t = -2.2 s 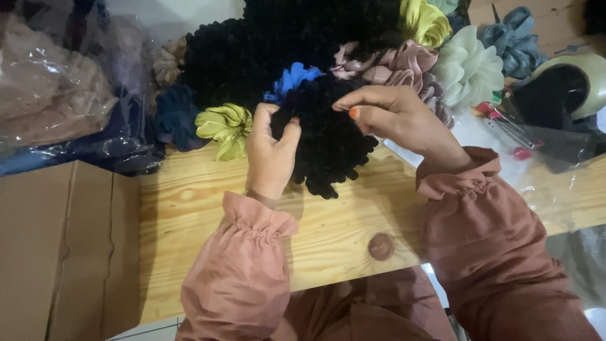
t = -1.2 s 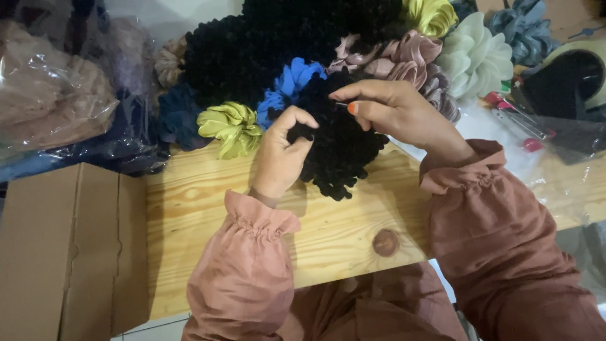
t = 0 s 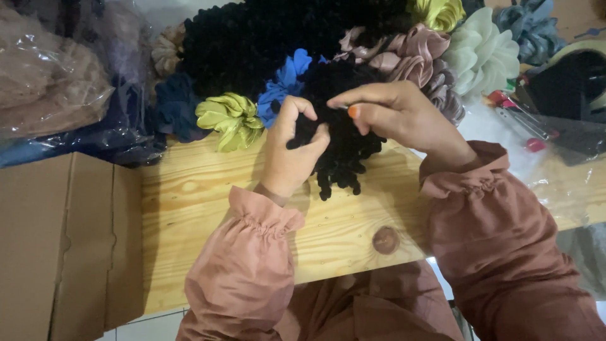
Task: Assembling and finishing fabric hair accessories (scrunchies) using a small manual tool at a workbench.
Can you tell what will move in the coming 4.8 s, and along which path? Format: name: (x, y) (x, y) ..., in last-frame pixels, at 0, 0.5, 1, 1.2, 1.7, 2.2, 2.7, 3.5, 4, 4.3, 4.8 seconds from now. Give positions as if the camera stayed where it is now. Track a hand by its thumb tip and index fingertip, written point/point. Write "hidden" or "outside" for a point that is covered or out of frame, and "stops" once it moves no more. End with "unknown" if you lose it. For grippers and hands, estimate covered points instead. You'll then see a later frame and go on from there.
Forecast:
black ruffled scrunchie: (339, 129) (343, 129) (338, 130) (335, 130) (326, 128) (327, 126) (341, 125) (342, 126) (340, 138) (341, 135) (333, 125)
left hand: (324, 125)/(310, 115) (328, 130)/(317, 120) (313, 118)/(301, 112) (304, 114)/(295, 109) (292, 112)/(290, 79) (300, 105)/(305, 109) (333, 129)/(319, 123) (326, 128)/(319, 104) (332, 118)/(319, 128) (328, 123)/(312, 120) (317, 115)/(304, 113)
right hand: (353, 109)/(333, 102) (352, 108)/(336, 103) (352, 106)/(333, 102) (352, 107)/(334, 101) (353, 114)/(339, 112) (357, 103)/(336, 100) (356, 106)/(335, 100) (358, 99)/(343, 94) (360, 106)/(343, 101) (352, 112)/(340, 107) (354, 110)/(346, 113)

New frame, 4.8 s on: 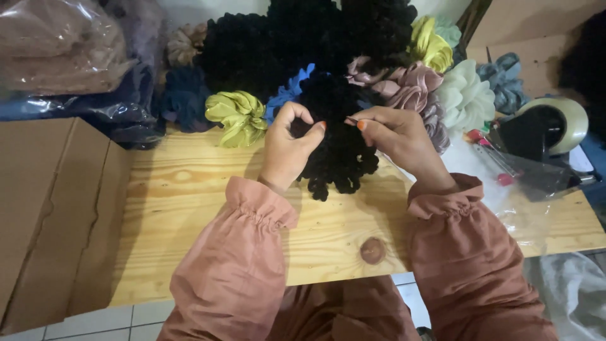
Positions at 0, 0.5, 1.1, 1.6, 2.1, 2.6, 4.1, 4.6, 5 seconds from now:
black ruffled scrunchie: (336, 134) (342, 136) (340, 139) (346, 143) (351, 147) (351, 146) (341, 141) (335, 135) (344, 139)
small metal snips: (353, 121) (373, 113) (342, 145) (343, 148) (366, 115) (361, 116) stops
left hand: (322, 124)/(311, 120) (327, 126)/(315, 121) (328, 123)/(312, 109) (326, 130)/(343, 94) (327, 135)/(346, 125) (329, 134)/(345, 114) (319, 133)/(310, 123) (307, 130)/(300, 117) (320, 141)/(323, 113)
right hand: (360, 122)/(351, 124) (378, 117)/(368, 93) (348, 147)/(335, 127) (349, 151)/(336, 133) (374, 117)/(359, 112) (371, 115)/(359, 116) (364, 124)/(353, 121) stops

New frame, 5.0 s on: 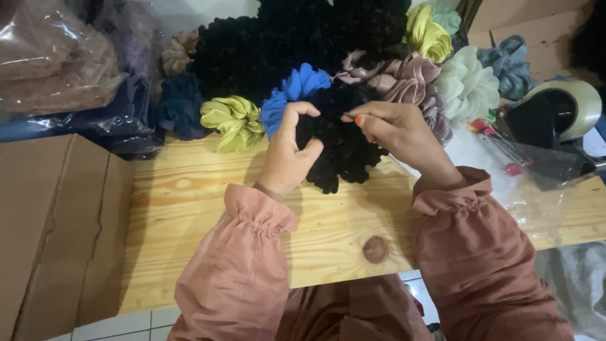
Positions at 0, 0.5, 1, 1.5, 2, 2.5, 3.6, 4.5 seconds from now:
black ruffled scrunchie: (339, 138) (341, 139) (340, 140) (339, 139) (343, 140) (345, 138) (339, 127) (340, 126)
small metal snips: (351, 117) (363, 105) (351, 123) (349, 133) (356, 121) (357, 120) (353, 118) (351, 122)
left hand: (315, 141)/(316, 113) (327, 131)/(317, 137) (316, 138)/(321, 118) (319, 141)/(323, 130) (320, 126)/(317, 141) (335, 140)/(322, 110) (328, 149)/(325, 129) (326, 147)/(320, 128)
right hand: (360, 119)/(348, 121) (370, 109)/(354, 93) (357, 126)/(342, 114) (357, 136)/(339, 124) (363, 123)/(347, 117) (364, 121)/(348, 116) (359, 121)/(346, 113) (357, 124)/(343, 118)

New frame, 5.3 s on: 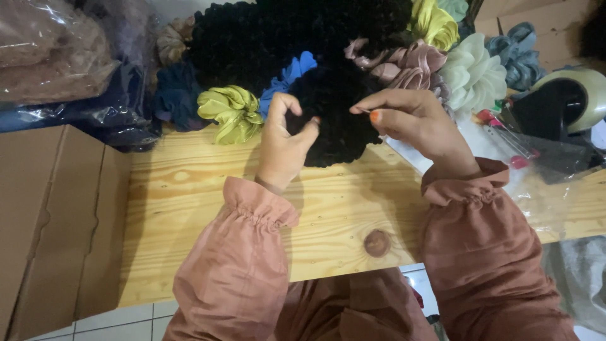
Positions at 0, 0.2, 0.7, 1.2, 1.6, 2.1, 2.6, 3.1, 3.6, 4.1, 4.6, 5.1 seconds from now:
black ruffled scrunchie: (334, 116) (337, 118) (335, 119) (340, 121) (341, 122) (337, 122) (335, 124) (335, 124) (334, 124) (338, 128) (337, 126) (335, 122)
small metal snips: (366, 111) (371, 99) (356, 119) (355, 113) (353, 113) (361, 107) (342, 139) (351, 123) (357, 125) (364, 127) (361, 110) (351, 123)
left hand: (314, 118)/(296, 111) (318, 123)/(315, 98) (323, 115)/(310, 121) (326, 126)/(314, 123) (327, 126)/(315, 124) (320, 119)/(303, 94) (329, 114)/(306, 106) (324, 124)/(306, 108) (318, 116)/(302, 105) (319, 115)/(304, 106) (317, 118)/(332, 123) (327, 119)/(319, 110)
right hand: (371, 114)/(355, 106) (380, 105)/(362, 85) (362, 121)/(345, 110) (364, 116)/(348, 108) (363, 117)/(348, 111) (369, 112)/(354, 96) (350, 141)/(332, 124) (360, 127)/(343, 111) (365, 130)/(349, 110) (373, 129)/(352, 116) (375, 112)/(353, 102) (357, 124)/(337, 107)

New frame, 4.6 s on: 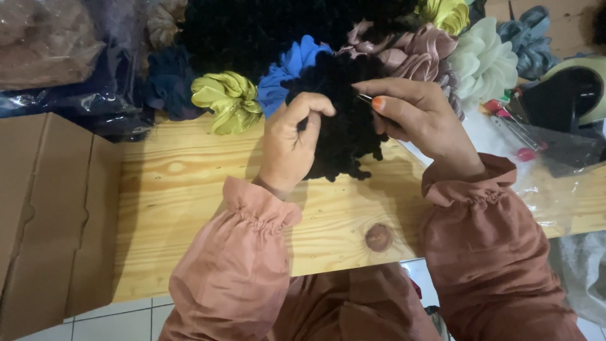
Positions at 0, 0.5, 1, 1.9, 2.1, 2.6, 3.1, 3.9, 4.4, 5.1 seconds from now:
small metal snips: (366, 99) (355, 112) (360, 105) (361, 110) (362, 101) (359, 108) (354, 118) (356, 102) (356, 98) (349, 107)
left hand: (319, 106)/(335, 112) (329, 107)/(321, 97) (339, 121)/(335, 86) (329, 117)/(300, 58) (333, 119)/(322, 91) (328, 109)/(306, 113) (339, 124)/(324, 111) (341, 125)/(322, 120) (342, 117)/(318, 110) (334, 109)/(316, 97)
right hand: (381, 101)/(358, 89) (361, 113)/(340, 95) (369, 107)/(349, 97) (366, 111)/(352, 110) (367, 103)/(353, 83) (365, 110)/(346, 96) (359, 121)/(343, 106) (362, 107)/(349, 97) (363, 102)/(349, 87) (356, 111)/(341, 98)

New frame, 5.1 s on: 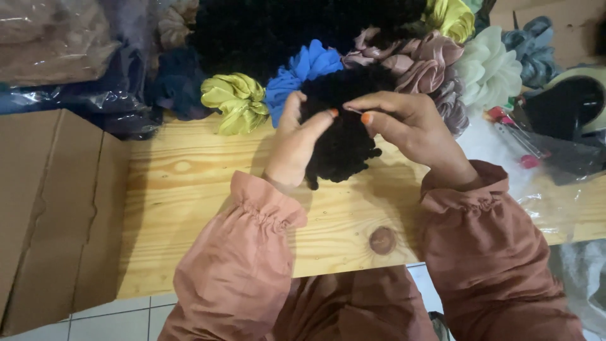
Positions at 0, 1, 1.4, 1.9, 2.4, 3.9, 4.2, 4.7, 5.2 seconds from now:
black ruffled scrunchie: (343, 123) (342, 116) (342, 117) (341, 119) (337, 111) (352, 113) (356, 112) (347, 115) (345, 118)
small metal snips: (357, 112) (363, 110) (365, 110) (361, 100) (361, 101) (363, 87) (363, 93) (368, 85) (364, 93)
left hand: (341, 113)/(324, 101) (343, 115)/(319, 89) (333, 105)/(307, 79) (335, 99)/(320, 70) (324, 89)/(302, 71) (347, 97)/(333, 63) (345, 101)/(334, 66) (341, 108)/(329, 81) (346, 105)/(322, 76)
right hand: (364, 115)/(349, 103) (368, 110)/(354, 108) (369, 112)/(357, 109) (365, 103)/(361, 74) (367, 107)/(348, 89) (371, 91)/(357, 77) (371, 96)/(357, 85) (379, 90)/(363, 76) (373, 97)/(357, 77)

